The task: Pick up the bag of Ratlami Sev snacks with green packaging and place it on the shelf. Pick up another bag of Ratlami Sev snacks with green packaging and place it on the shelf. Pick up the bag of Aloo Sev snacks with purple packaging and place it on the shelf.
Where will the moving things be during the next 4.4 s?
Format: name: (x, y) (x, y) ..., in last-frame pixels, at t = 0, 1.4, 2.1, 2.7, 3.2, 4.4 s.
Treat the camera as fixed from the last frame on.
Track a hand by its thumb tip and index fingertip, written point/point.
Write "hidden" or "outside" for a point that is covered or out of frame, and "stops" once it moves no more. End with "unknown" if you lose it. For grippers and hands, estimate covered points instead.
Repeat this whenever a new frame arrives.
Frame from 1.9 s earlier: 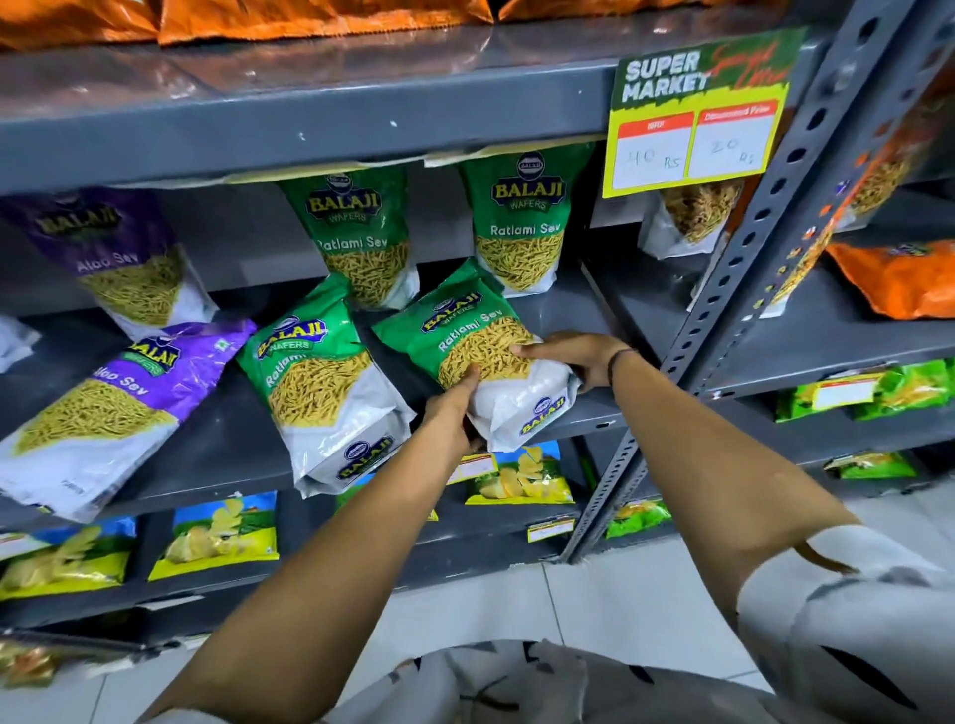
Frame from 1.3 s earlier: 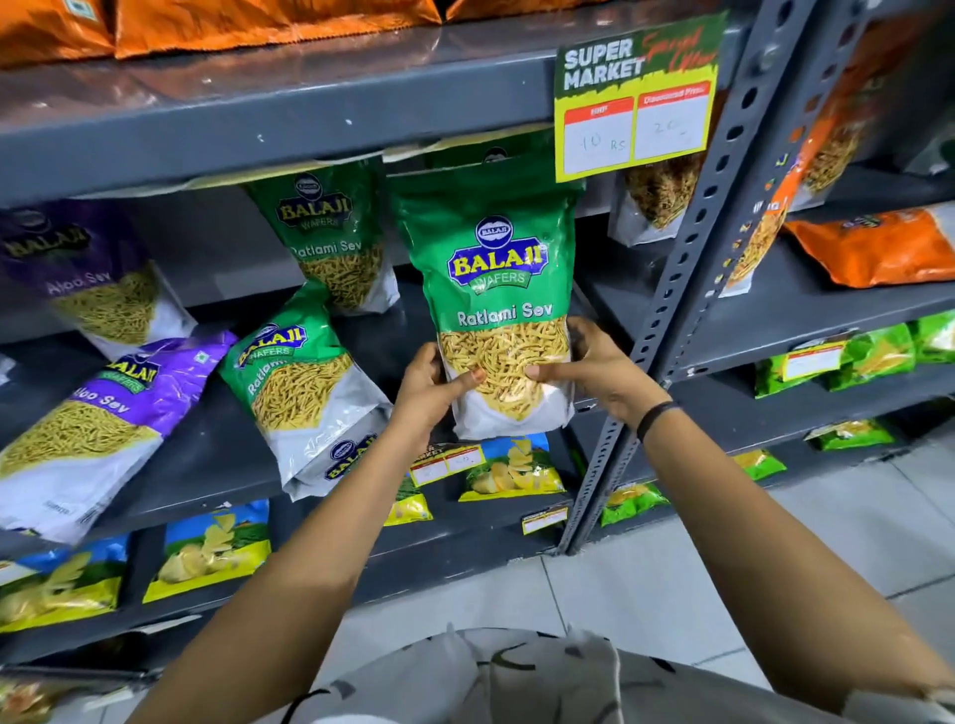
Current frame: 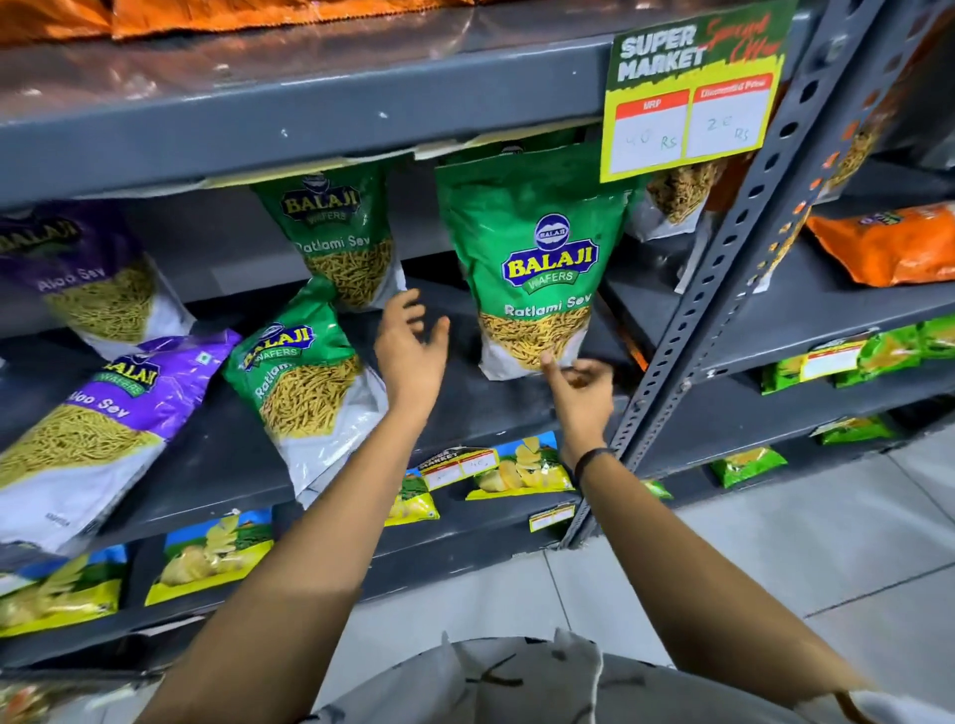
green Ratlami Sev bag: (306, 391) (317, 329) (346, 292) (353, 303) (365, 311) (365, 311)
purple Aloo Sev bag: (97, 430) (97, 430) (97, 430) (97, 430) (101, 442) (0, 425)
left hand: (443, 319)/(416, 297) (310, 377)/(292, 366) (329, 376)/(280, 331) (326, 404)/(298, 356) (45, 387)/(44, 384) outside
right hand: (542, 361)/(570, 366) (322, 359)/(374, 333) (367, 364)/(393, 294) (380, 386)/(413, 396) (148, 425)/(154, 438) (61, 465)/(119, 402)

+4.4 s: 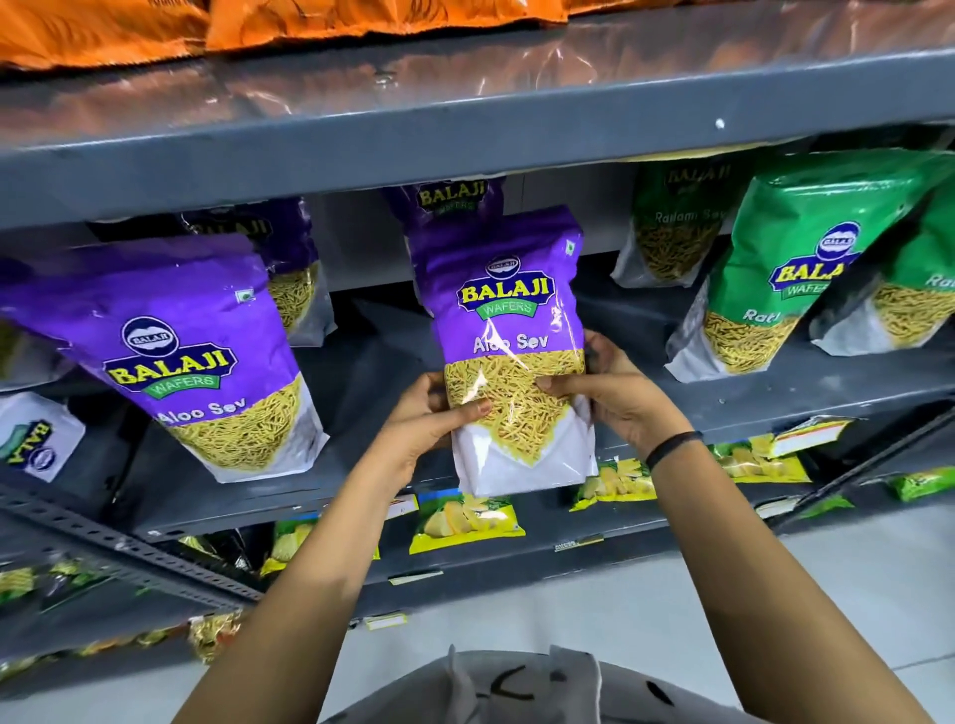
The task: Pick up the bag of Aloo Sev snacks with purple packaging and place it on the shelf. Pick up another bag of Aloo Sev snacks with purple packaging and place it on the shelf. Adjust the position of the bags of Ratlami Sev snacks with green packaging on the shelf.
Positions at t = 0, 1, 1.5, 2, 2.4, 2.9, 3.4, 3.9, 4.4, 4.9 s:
purple Aloo Sev bag: (510, 351) (501, 311) (503, 310) (503, 310) (503, 310) (503, 310) (496, 304) (480, 311) stops
purple Aloo Sev bag: (187, 363) (187, 363) (187, 363) (204, 349) (204, 347) (183, 348) stops
left hand: (484, 408)/(467, 384) (468, 394)/(431, 354) (218, 456)/(158, 454) (247, 463)/(199, 415) (260, 463)/(200, 430) (461, 451)/(423, 394) (480, 424)/(445, 382) (454, 455)/(442, 423) (661, 369)/(640, 354) (694, 334)/(674, 335)
right hand: (539, 394)/(550, 345) (516, 370)/(565, 338) (303, 470)/(343, 396) (252, 462)/(305, 403) (279, 454)/(316, 391) (482, 408)/(546, 385) (498, 419)/(541, 359) (567, 385)/(606, 363) (822, 338)/(809, 337) (825, 303)/(754, 313)

